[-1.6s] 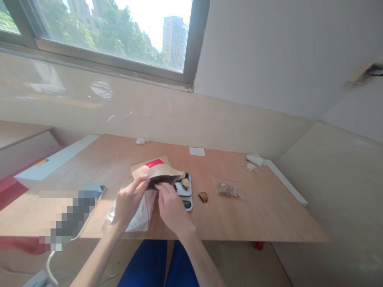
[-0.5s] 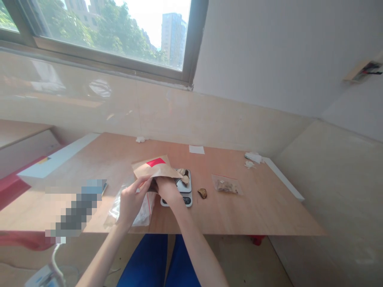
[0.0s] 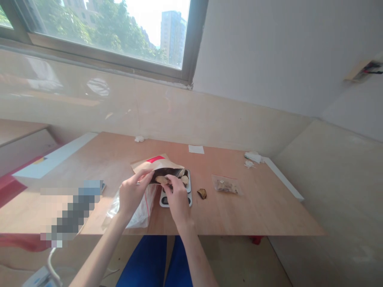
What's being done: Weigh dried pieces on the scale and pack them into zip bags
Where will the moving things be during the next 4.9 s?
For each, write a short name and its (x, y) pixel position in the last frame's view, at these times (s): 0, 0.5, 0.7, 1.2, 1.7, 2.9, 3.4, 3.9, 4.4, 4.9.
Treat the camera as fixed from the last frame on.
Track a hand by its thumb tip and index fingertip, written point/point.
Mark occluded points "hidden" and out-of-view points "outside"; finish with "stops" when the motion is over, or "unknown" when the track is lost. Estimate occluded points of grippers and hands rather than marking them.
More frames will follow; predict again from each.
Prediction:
kraft paper pouch with red label: (157, 169) (158, 169) (158, 170) (158, 172) (152, 173) (153, 150) stops
dark rounded dried piece: hidden hidden hidden hidden hidden (181, 186) (178, 188) (175, 190) (174, 238) (178, 225)
black and tan dried wedge: hidden hidden hidden hidden hidden (194, 195) (205, 202) (198, 196) (180, 184) (180, 184)
left hand: (151, 174)/(152, 173) (150, 173)/(149, 172) (151, 175)/(151, 174) (152, 182)/(152, 180) (141, 185)/(142, 182) (131, 144)/(121, 139) (183, 191)/(186, 187) (174, 201)/(177, 195) (168, 255)/(175, 248) (175, 241)/(179, 236)
right hand: (166, 183)/(164, 178) (183, 189)/(181, 188) (184, 189)/(180, 186) (170, 199)/(161, 190) unknown

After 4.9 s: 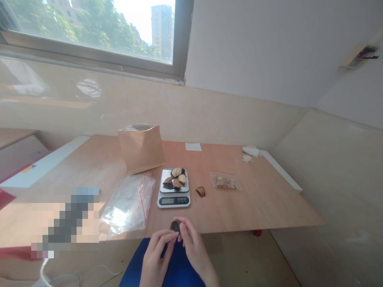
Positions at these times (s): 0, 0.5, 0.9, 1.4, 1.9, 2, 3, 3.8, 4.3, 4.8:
kraft paper pouch with red label: (141, 148) (141, 148) (141, 148) (141, 148) (141, 148) (141, 148) (142, 157) (145, 175) stops
dark rounded dried piece: (175, 226) (196, 216) (202, 192) (200, 200) stops
dark pointed dried piece: (168, 183) (168, 183) (168, 183) (167, 184) (168, 192) (176, 196) (210, 193) stops
black and tan dried wedge: (177, 183) (177, 183) (177, 183) (177, 183) (177, 183) (177, 183) (177, 185) (206, 189) (208, 181) (208, 181)
left hand: (173, 242)/(177, 237) (175, 242)/(180, 241) (156, 239)/(163, 236) (152, 223)/(157, 221) (121, 164)/(125, 157) (123, 143)/(121, 134) (132, 154)/(125, 147) (133, 176)/(135, 173) (138, 185)/(141, 182) (139, 186)/(141, 182)
right hand: (181, 223)/(175, 217) (195, 212)/(190, 208) (202, 194)/(203, 186) (167, 191)/(164, 179) (171, 193)/(162, 191) (178, 194)/(170, 191) (180, 194)/(175, 187) (202, 186)/(199, 185) unknown

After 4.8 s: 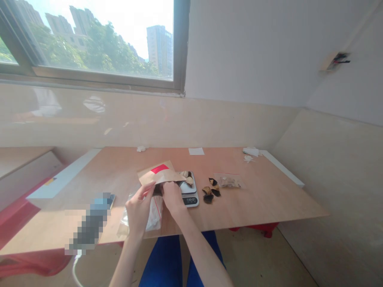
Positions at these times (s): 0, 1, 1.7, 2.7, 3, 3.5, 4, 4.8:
kraft paper pouch with red label: (159, 175) (159, 177) (159, 176) (152, 155) stops
clear zip bag with red seal: (150, 215) (150, 215) (150, 215) (146, 202) (147, 202) (161, 200) stops
dark rounded dried piece: (208, 199) (208, 197) (185, 188) (185, 186) (185, 186) (185, 186) (185, 186) (198, 188)
left hand: (154, 187)/(155, 184) (148, 183)/(147, 180) (149, 180)/(147, 177) (162, 202)/(157, 207) (160, 203)/(158, 211) (149, 198)/(149, 209) (150, 193)/(150, 202) (149, 194)/(151, 195)

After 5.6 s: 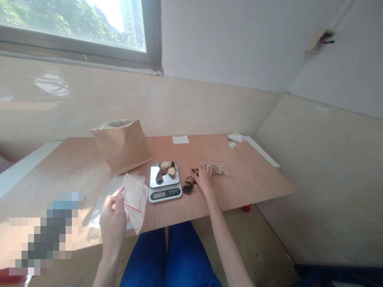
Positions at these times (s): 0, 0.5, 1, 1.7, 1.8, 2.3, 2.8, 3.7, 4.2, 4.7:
tan dried slice with dark rim: (190, 181) (190, 181) (190, 181) (190, 181) (190, 181) (193, 182) (183, 184) (195, 185) (200, 186) (207, 193)
black and tan dried wedge: (195, 171) (167, 179) (166, 181) (166, 181) (166, 181) (166, 181) (166, 181) (167, 182) (195, 182) (196, 184)
left hand: (124, 193)/(121, 208) (119, 194)/(124, 192) (119, 193)/(122, 191) (124, 194)/(122, 207) (125, 193)/(122, 207) (124, 193)/(122, 206) (125, 192)/(123, 205) (119, 194)/(122, 197) (118, 194)/(120, 201) (121, 194)/(123, 197)
right hand: (197, 172)/(194, 170) (171, 181)/(166, 179) (176, 182)/(172, 176) (192, 184)/(188, 181) (193, 184)/(189, 183) (195, 182)/(191, 178) (186, 181)/(183, 185) (165, 181)/(166, 181) (196, 182)/(194, 184) (207, 192)/(206, 187)

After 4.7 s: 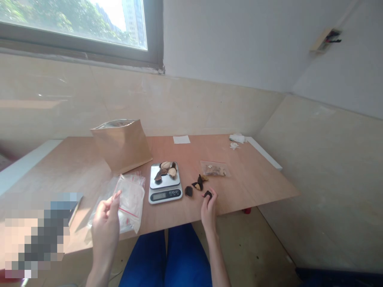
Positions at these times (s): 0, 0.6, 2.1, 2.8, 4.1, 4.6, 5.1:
clear zip bag with red seal: (129, 203) (131, 203) (130, 203) (129, 204) (120, 203) (117, 202) (117, 202)
tan dried slice with dark rim: (208, 195) (208, 195) (167, 180) (167, 180) (167, 180) (166, 180) (182, 176)
left hand: (121, 195)/(123, 198) (122, 196)/(124, 197) (120, 198)/(124, 201) (121, 198)/(124, 202) (132, 202)/(134, 206) stops
right hand: (208, 194)/(208, 189) (207, 194)/(208, 190) (185, 203)/(183, 190) (185, 204)/(183, 192) (187, 204)/(183, 193) (170, 186)/(168, 178) (187, 183)/(184, 182)

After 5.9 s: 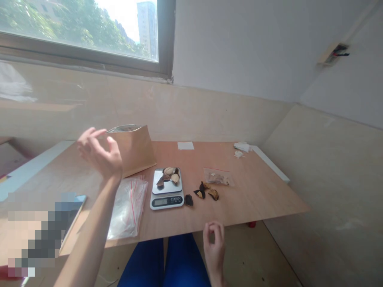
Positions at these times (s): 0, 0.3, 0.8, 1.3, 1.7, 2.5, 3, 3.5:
kraft paper pouch with red label: (133, 150) (133, 154) (138, 176) (137, 176) (138, 175) (127, 150) stops
clear zip bag with red seal: (128, 207) (128, 207) (128, 207) (128, 207) (128, 207) (128, 207) (119, 204) (116, 206)
small tan dried piece: hidden hidden hidden hidden (142, 190) (171, 185) stops
left hand: (111, 137)/(105, 131) (120, 143)/(115, 144) (125, 190)/(124, 187) (126, 187)/(126, 184) (130, 190)/(129, 186) (122, 163)/(115, 154) (131, 205)/(128, 205) (128, 209)/(127, 217)
right hand: (207, 225)/(206, 234) (181, 255)/(177, 268) (145, 202)/(136, 192) unknown

